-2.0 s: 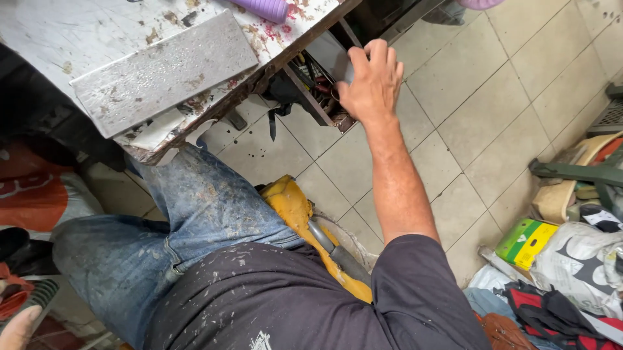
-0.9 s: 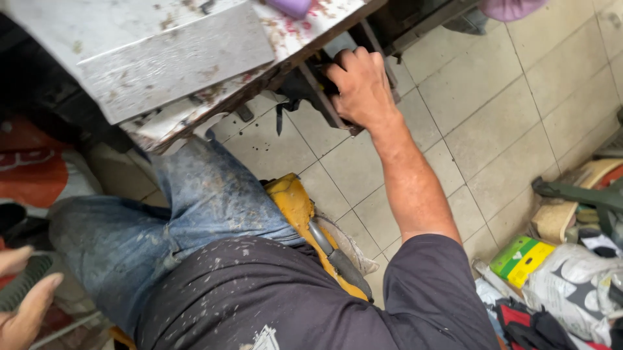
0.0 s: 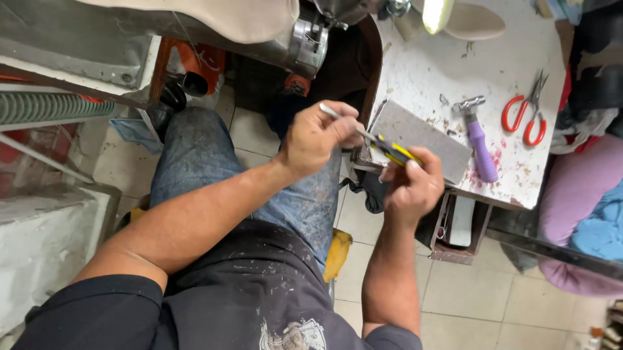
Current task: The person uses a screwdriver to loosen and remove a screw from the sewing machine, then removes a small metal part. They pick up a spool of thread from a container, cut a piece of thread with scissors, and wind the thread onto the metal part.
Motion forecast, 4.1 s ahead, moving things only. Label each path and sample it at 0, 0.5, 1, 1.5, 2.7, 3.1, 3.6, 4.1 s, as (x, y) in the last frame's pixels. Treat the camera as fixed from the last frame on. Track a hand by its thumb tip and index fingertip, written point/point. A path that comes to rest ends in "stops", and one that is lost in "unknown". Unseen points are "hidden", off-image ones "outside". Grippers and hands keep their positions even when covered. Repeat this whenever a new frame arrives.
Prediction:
yellow and black screwdriver: (382, 145) (379, 122) (382, 116) (385, 115) (388, 106) (384, 114) (404, 85) (392, 74)
left hand: (356, 125)/(357, 114) (351, 97)/(353, 95) (350, 95)/(351, 88) (313, 98)/(289, 77) (332, 86)/(336, 94) (333, 89)/(334, 96) (288, 76)/(282, 58) (352, 107)/(343, 71)
right hand: (413, 168)/(416, 152) (398, 126)/(398, 119) (398, 123)/(399, 114) (402, 113)/(389, 106) (409, 102)/(437, 98) (400, 116)/(406, 110) (426, 85)/(426, 93) (413, 71)/(410, 79)

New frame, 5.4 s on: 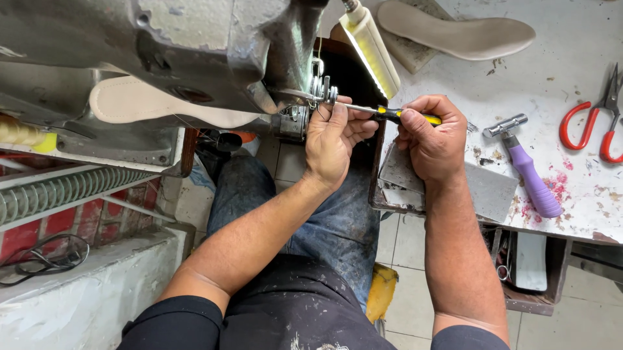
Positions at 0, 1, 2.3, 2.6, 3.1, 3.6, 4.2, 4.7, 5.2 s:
yellow and black screwdriver: (384, 113) (384, 109) (383, 150) (380, 158) (378, 157) (462, 150) (479, 146) stops
left hand: (338, 106)/(349, 103) (335, 105)/(345, 100) (341, 140)/(345, 134) (337, 149)/(341, 142) (337, 147)/(342, 140) (335, 173)/(332, 156) (289, 180)/(286, 166) (295, 172)/(291, 157) (305, 150)/(306, 136)
right hand: (405, 111)/(410, 112) (416, 91)/(412, 92) (395, 160)/(407, 148) (394, 166)/(402, 155) (385, 171)/(398, 161) (459, 159)/(467, 159) (305, 137)/(314, 111) (291, 140)/(319, 116) (296, 139)/(316, 94)

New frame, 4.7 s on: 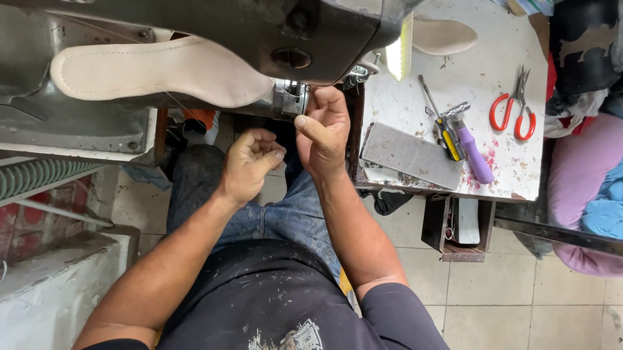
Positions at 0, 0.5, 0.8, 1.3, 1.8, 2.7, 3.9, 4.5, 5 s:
round metal cover plate: hidden hidden hidden hidden (307, 103) (408, 97) stops
metal bobbin case: hidden hidden hidden hidden hidden (306, 111) (336, 183) (347, 196) (368, 201)
small metal bobbin: hidden hidden hidden hidden hidden hidden hidden (344, 196) (363, 199)
left hand: (281, 153)/(275, 138) (290, 131)/(289, 117) (290, 126)/(293, 104) (318, 109)/(306, 95) (305, 115)/(292, 102) (299, 118)/(306, 96) (333, 188)/(338, 168) (344, 205)/(349, 183) (377, 214)/(366, 194)
right hand: (292, 118)/(320, 93) (296, 117)/(317, 72) (303, 105)/(315, 75) (318, 101)/(322, 84) (302, 99)/(306, 68) (412, 89)/(421, 80) (339, 188)/(346, 173) (346, 203)/(344, 216) (358, 205)/(356, 220)

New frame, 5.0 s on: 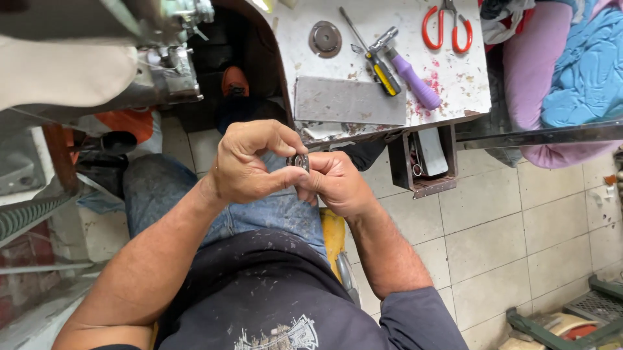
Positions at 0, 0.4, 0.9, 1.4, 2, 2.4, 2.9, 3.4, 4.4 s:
metal bobbin case: (302, 162) (343, 125) (354, 71) (352, 60) stops
small metal bobbin: (295, 161) (339, 121) (304, 92) (276, 146) (139, 261) (158, 244) hidden hidden hidden
purple cup of small parts: hidden hidden hidden outside outside outside (340, 85) (342, 96) (342, 96)
left hand: (308, 174)/(290, 156) (344, 119)/(335, 116) (309, 90)/(308, 76) (296, 137)/(294, 134) (156, 246)/(151, 244) (172, 232)/(168, 230) (271, 158)/(270, 151) (336, 91)/(338, 78) (321, 87)/(323, 80)
right hand: (295, 170)/(300, 186) (339, 130)/(342, 146) (367, 72)/(370, 62) outside outside outside (348, 117)/(343, 113) (366, 127)/(370, 117) (359, 93)/(351, 91)

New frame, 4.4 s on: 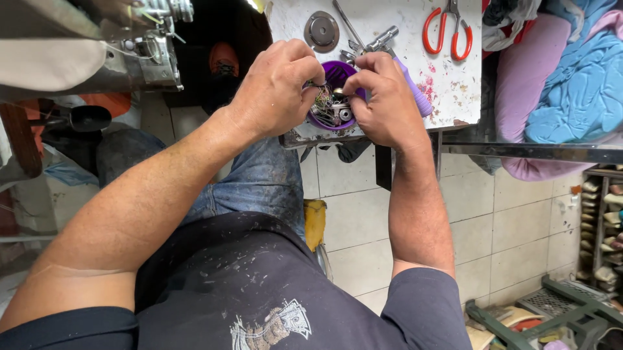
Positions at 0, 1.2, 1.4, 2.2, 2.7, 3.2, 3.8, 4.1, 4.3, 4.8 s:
left hand: (314, 86)/(317, 80) (314, 84)/(315, 80) (313, 83)/(315, 81) (314, 82)/(314, 85) (315, 84)/(314, 85) (315, 83)/(312, 84) (296, 83)/(308, 76) (295, 94)/(311, 86) (296, 92)/(312, 86) (284, 95)/(313, 89)
right hand: (352, 96)/(345, 93) (352, 102)/(355, 87) (349, 98)/(362, 94) (337, 119)/(351, 107) (347, 117)/(352, 97) (350, 111)/(369, 90) (321, 107)/(339, 81) (341, 89)/(336, 75) (335, 89)/(328, 81) (312, 89)/(315, 81)

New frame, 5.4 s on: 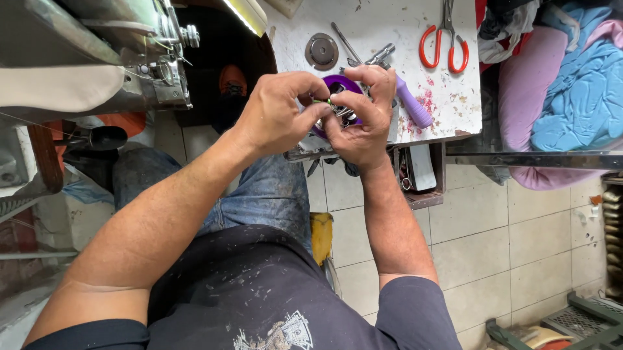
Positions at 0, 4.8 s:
red-handled scissors: (445, 40) (425, 87)
green thread: (326, 100) (268, 201)
left hand: (328, 107)/(327, 100) (80, 272)/(89, 269)
right hand: (329, 106)/(333, 99) (372, 110)/(374, 88)

